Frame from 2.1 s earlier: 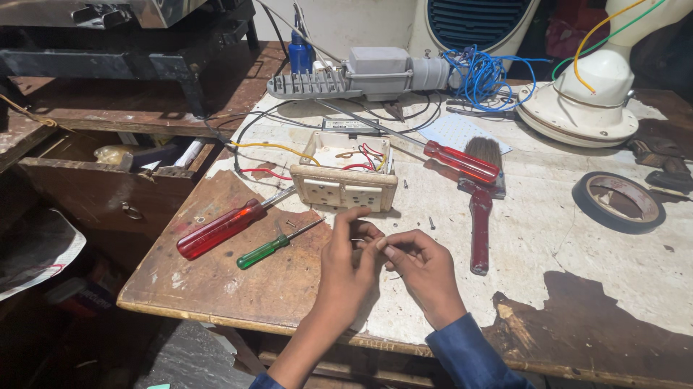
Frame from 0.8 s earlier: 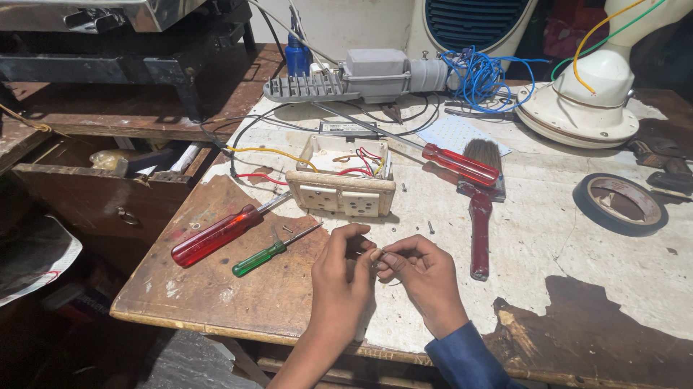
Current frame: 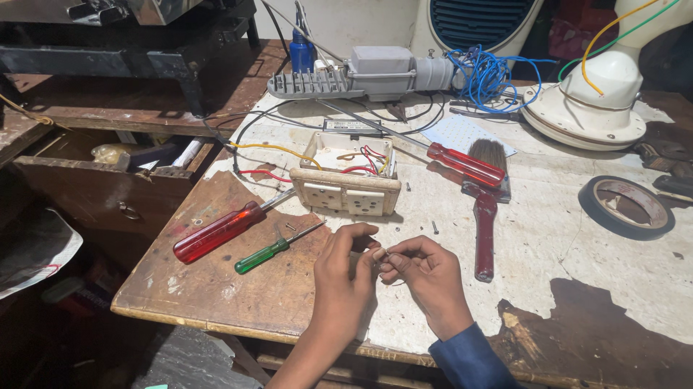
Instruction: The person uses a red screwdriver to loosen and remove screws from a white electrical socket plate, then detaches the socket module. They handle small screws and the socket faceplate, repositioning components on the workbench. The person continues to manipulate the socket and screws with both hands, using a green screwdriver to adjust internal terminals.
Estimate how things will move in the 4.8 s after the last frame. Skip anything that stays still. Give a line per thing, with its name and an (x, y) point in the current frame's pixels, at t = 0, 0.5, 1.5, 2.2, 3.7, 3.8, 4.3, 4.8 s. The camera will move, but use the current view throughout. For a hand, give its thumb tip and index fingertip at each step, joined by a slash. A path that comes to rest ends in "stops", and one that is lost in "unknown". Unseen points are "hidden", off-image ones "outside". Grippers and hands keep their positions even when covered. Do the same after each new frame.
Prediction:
left hand: (369, 251)/(369, 232) (371, 254)/(376, 233) (384, 260)/(388, 238) (379, 262)/(383, 242) (375, 270)/(379, 250) (373, 271)/(381, 250) (385, 265)/(381, 249) (383, 270)/(385, 249)

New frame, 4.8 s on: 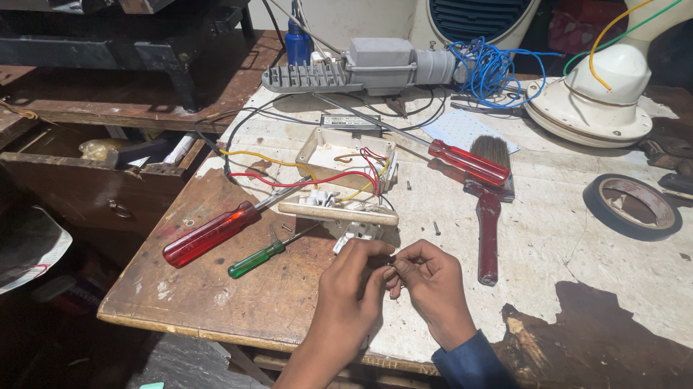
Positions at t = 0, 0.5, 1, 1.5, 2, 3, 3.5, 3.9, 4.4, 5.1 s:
small metal screw: (393, 259) (391, 259) (394, 260) (391, 260) (391, 261) (392, 258) (388, 256) (391, 251) (438, 242) (460, 247)
left hand: (382, 270)/(385, 250) (383, 265)/(382, 241) (384, 267)/(381, 246) (376, 266)/(375, 237) (373, 266)/(372, 235) (377, 264)/(377, 228) (377, 262)/(376, 221) (386, 266)/(377, 217) (252, 227)/(243, 176) (270, 235)/(264, 167)
right hand: (395, 262)/(392, 264) (395, 260)/(393, 262) (398, 261)/(398, 262) (396, 262)/(396, 263) (396, 261)/(395, 265) (397, 254)/(393, 254) (395, 256)/(393, 253) (401, 253)/(406, 244) (442, 246)/(448, 246) (461, 250)/(468, 249)

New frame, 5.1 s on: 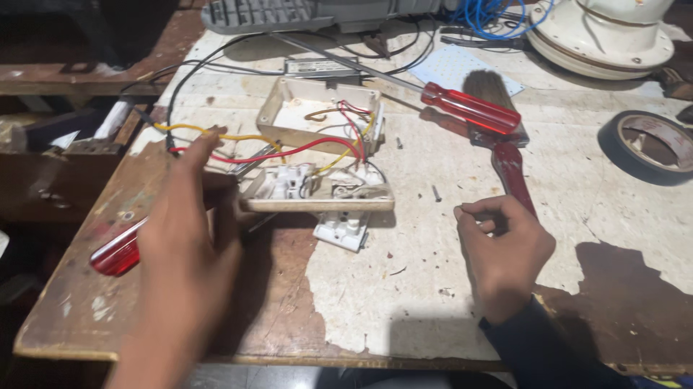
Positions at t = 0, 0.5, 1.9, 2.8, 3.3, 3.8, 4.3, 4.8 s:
white socket module: (342, 229) (342, 229) (342, 229) (340, 221) (331, 223) (332, 228) (326, 244) (364, 208)
left hand: (242, 219)/(220, 138) (397, 235)/(403, 206) (466, 245)/(485, 208) (348, 228)/(312, 199) (322, 225)/(305, 200) (308, 241)/(301, 209) (301, 273)/(292, 215) (328, 199)/(338, 179)
right hand: (459, 212)/(467, 210) (460, 209)/(468, 208) (478, 204)/(488, 173) (414, 242)/(424, 244) (382, 230)/(393, 233) (358, 250)/(373, 224) (364, 241)/(368, 211) (401, 218)/(391, 197)

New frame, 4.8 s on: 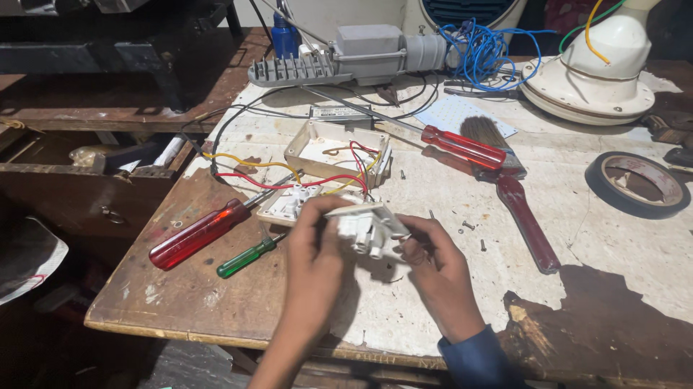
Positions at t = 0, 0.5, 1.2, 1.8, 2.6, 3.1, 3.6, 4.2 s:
white socket module: (368, 225) (407, 246) (419, 242) (414, 243) (413, 259) (419, 263) (424, 263) (429, 268)
left hand: (340, 220)/(349, 202) (394, 257)/(397, 214) (385, 235)/(396, 211) (371, 233)/(382, 212) (383, 252)/(378, 216) (394, 258)/(385, 223) (398, 263)/(395, 234) (406, 265)/(400, 239)
right hand: (406, 242)/(399, 223) (427, 251)/(416, 228) (432, 264)/(416, 224) (461, 239)/(423, 224) (434, 232)/(408, 228) (451, 227)/(423, 241) (465, 228)/(431, 239) (468, 223)/(435, 242)

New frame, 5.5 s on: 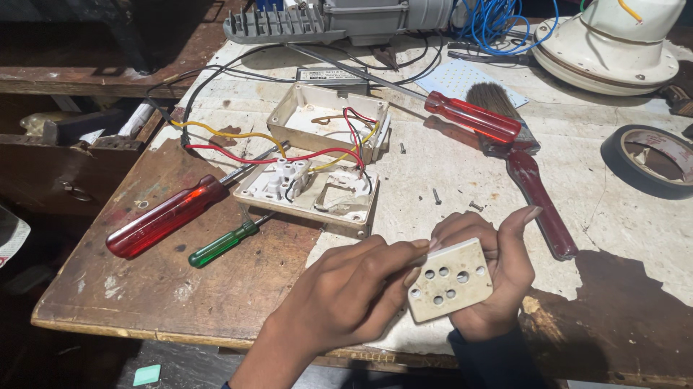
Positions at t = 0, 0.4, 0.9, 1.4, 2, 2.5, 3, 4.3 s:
white socket module: (449, 281) (448, 279) (435, 261) (411, 227) (405, 229) (392, 219) (389, 215) (420, 223)
left hand: (411, 273)/(411, 248) (406, 291)/(414, 255) (396, 253)/(390, 216) (375, 224)/(359, 191) (371, 225)/(356, 192) (356, 221)/(335, 190) (348, 219)/(327, 187) (229, 268)/(202, 215)
right hand: (536, 215)/(453, 259) (534, 209)/(450, 260) (530, 200)/(449, 227) (508, 201)/(453, 199) (508, 204)/(451, 224) (445, 204)/(423, 228) (428, 213)/(399, 211) (447, 204)/(428, 180)

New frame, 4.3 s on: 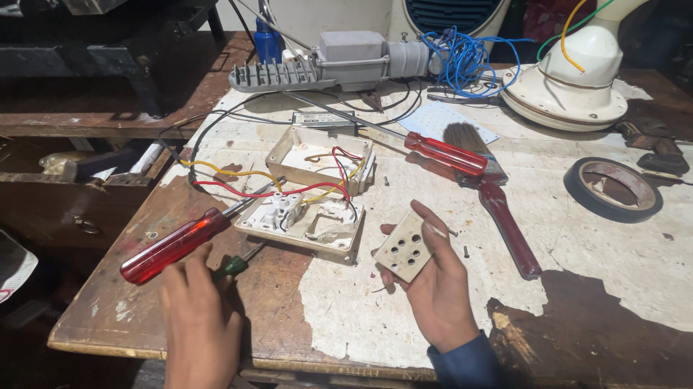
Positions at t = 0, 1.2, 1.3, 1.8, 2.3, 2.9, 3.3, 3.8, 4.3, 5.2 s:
white socket module: (407, 247) (403, 253) (403, 252) (390, 255) (385, 256) (391, 262) (406, 259) (408, 259) (410, 259) (415, 263)
green screwdriver: (233, 266) (365, 296) (368, 294) (386, 279) (385, 276) (361, 294) (365, 306) (369, 311) (375, 310) (375, 315)
left hand: (226, 294)/(203, 243) (384, 313)/(380, 286) (389, 318)/(390, 284) (424, 280)/(443, 285) (417, 292)/(427, 284) (385, 317)/(380, 288) (395, 340)/(393, 322) (399, 345)/(401, 324) (401, 345)/(398, 329) (398, 347)/(393, 328)
right hand: (431, 229)/(414, 207) (416, 230)/(403, 225) (416, 234)/(405, 226) (400, 282)/(399, 260) (401, 286)/(399, 254) (404, 237)/(387, 235) (432, 229)/(403, 230) (436, 228)/(407, 231) (437, 225)/(402, 232) (446, 234)/(407, 236)

